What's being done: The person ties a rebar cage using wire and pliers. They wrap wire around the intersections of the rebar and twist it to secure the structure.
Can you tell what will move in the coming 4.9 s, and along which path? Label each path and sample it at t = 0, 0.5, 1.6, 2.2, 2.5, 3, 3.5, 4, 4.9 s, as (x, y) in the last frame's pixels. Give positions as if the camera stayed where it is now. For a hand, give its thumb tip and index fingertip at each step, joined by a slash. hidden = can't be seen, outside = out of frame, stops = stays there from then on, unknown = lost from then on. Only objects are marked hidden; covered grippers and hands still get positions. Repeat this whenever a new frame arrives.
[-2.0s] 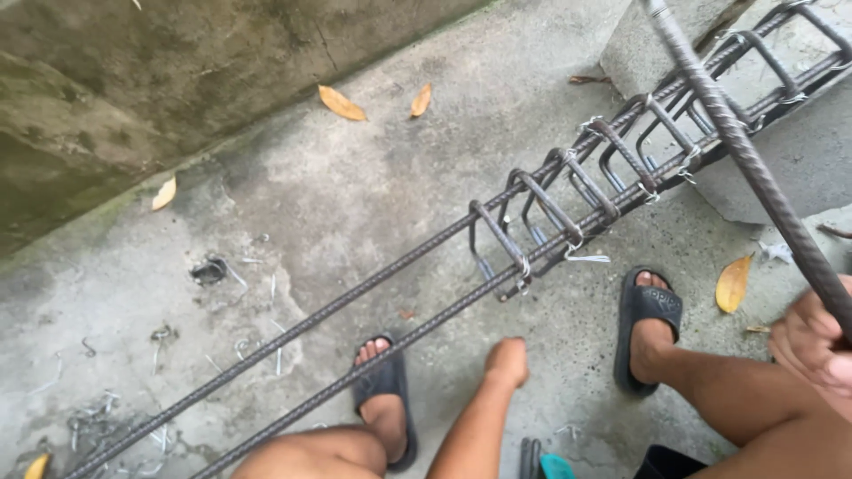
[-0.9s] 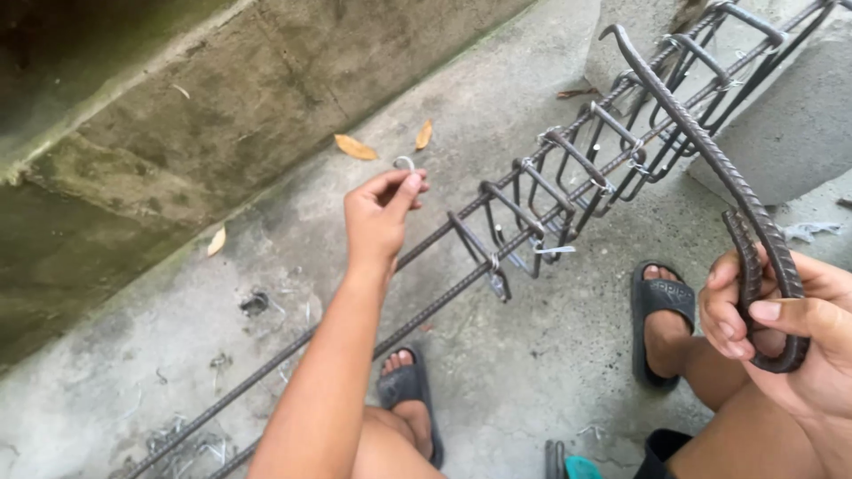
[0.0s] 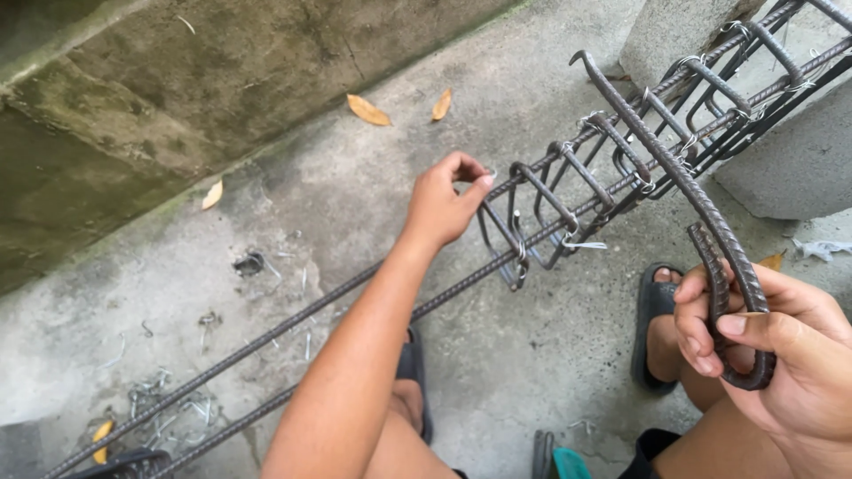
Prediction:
bent rebar tying hook: (702, 202) (705, 211) (696, 202) (679, 204) (674, 205) (672, 213) (660, 218) (663, 223) (639, 232)
short piece of tie wire: (491, 174) (488, 194) (482, 198) (482, 198) (485, 190) (490, 176) (479, 167) (478, 176) (480, 200)
left hand: (487, 178)/(481, 176) (481, 193)/(493, 185) (483, 212)/(491, 185) (489, 218)/(482, 185) (487, 219)/(481, 190) (481, 215)/(474, 193) (492, 206)/(467, 181) (479, 190)/(475, 188) (482, 192)/(482, 196)
right hand: (734, 323)/(689, 297) (738, 329)/(694, 303) (726, 316)/(679, 292) (714, 316)/(667, 290) (710, 318)/(664, 289) (702, 323)/(660, 298) (690, 324)/(651, 300) (701, 330)/(656, 306) (696, 329)/(642, 292)

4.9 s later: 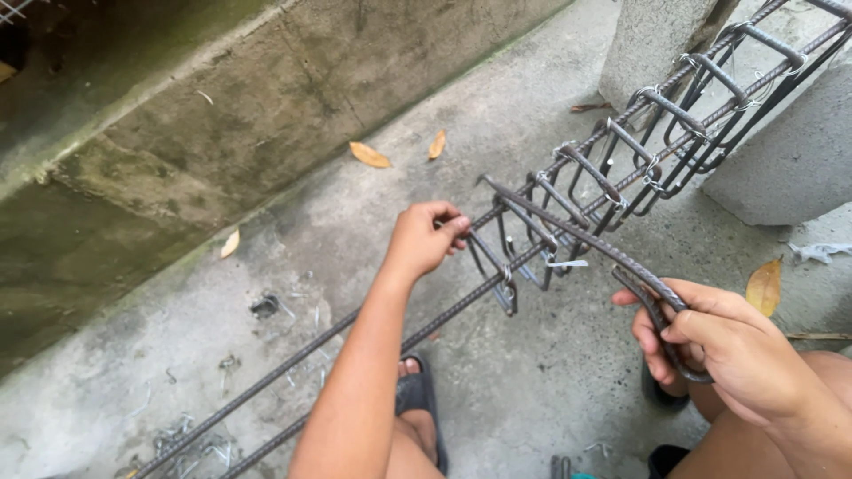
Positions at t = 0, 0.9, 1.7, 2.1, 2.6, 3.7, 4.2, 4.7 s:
left hand: (465, 221)/(465, 226) (462, 242)/(469, 236) (474, 237)/(469, 204) (476, 233)/(475, 211) (472, 218)/(471, 204) (473, 247)/(475, 213) (472, 245)/(477, 218) (466, 243)/(475, 205)
right hand: (666, 336)/(615, 304) (645, 298)/(621, 306) (638, 306)/(615, 314) (635, 305)/(613, 315) (636, 304)/(616, 317) (643, 310)/(618, 321) (640, 303)/(617, 312) (646, 304)/(617, 304)

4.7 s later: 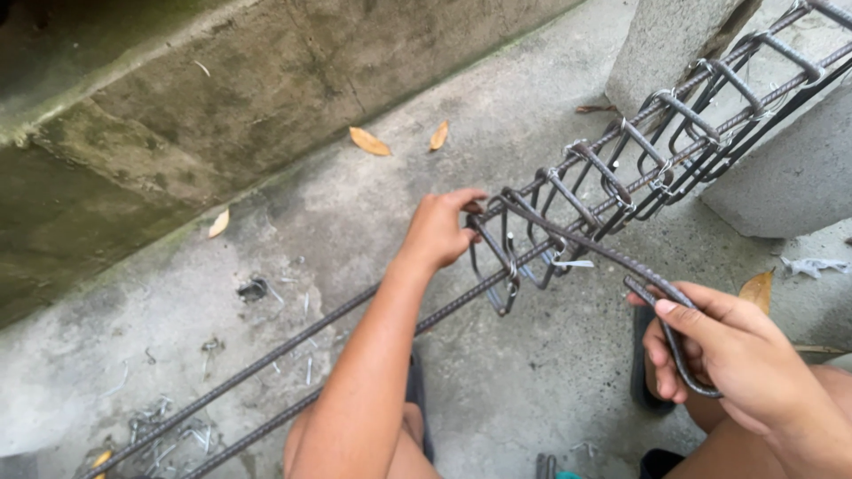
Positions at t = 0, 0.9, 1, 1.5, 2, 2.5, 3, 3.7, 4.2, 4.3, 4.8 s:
bent rebar tying hook: (614, 257) (618, 258) (617, 257) (620, 257) (622, 267) (612, 268) (601, 267) stops
left hand: (476, 236)/(488, 198) (470, 233)/(480, 210) (470, 233)/(481, 210) (465, 231)/(481, 208) (479, 241)/(480, 214) (485, 237)/(482, 205) (484, 217)/(485, 211) (476, 204)/(479, 201) (481, 200)/(478, 205) (482, 200)/(479, 206) (469, 200)/(467, 206)
right hand: (660, 307)/(631, 306) (656, 305)/(656, 303) (656, 305)/(654, 305) (653, 302)/(654, 299) (661, 309)/(652, 309) (653, 308)/(642, 308) (630, 329)/(625, 305) (621, 320)/(616, 303) (631, 325)/(627, 312) (634, 321)/(628, 309) (631, 328)/(625, 300)

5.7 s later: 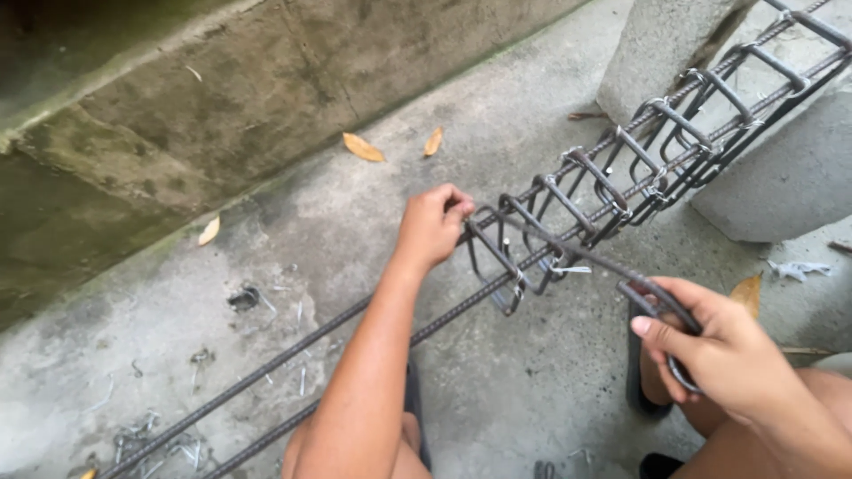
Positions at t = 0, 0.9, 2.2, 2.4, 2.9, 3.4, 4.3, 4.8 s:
bent rebar tying hook: (607, 263) (539, 342) (513, 337) (506, 344) (496, 350) (493, 354) (487, 357) (485, 356)
short piece of tie wire: (470, 217) (466, 223) (476, 223) (475, 228) (473, 227) (464, 225) (479, 232) (479, 229)
left hand: (466, 211)/(469, 212) (472, 203)/(468, 206) (475, 203)/(475, 207) (480, 206)/(475, 207) (482, 208)/(475, 211) (466, 197)/(457, 201) (489, 225)/(493, 221) (490, 217)/(487, 211)
right hand: (637, 330)/(630, 298) (585, 416)/(584, 377) (547, 410)/(569, 403) (532, 423)/(554, 413) (510, 424)/(508, 407) (506, 433)/(508, 422) (498, 432)/(501, 423) (495, 430)/(499, 423)

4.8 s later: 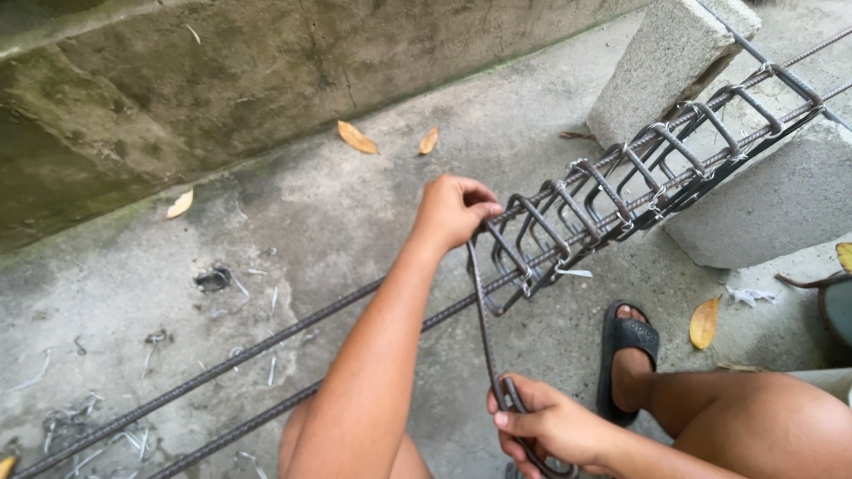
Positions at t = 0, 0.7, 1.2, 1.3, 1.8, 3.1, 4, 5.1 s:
bent rebar tying hook: (486, 346) (492, 340) (503, 337) (503, 337) (505, 336) (512, 334) (518, 334) (536, 324)
short piece of tie wire: (487, 221) (484, 220) (482, 218) (481, 216) (465, 221) stops
left hand: (500, 209)/(498, 204) (494, 206)/(490, 209) (490, 203)/(485, 206) (488, 202)/(482, 205) (464, 208)/(454, 223) (449, 220)/(443, 204) (455, 252)/(465, 219) (457, 241)/(460, 235)
right hand: (493, 420)/(497, 413) (492, 407)/(495, 399) (513, 405)/(515, 402) (515, 406)/(516, 403) (516, 406)/(517, 402) (529, 403)/(526, 397) (538, 398)/(535, 391) (560, 379)/(558, 379)

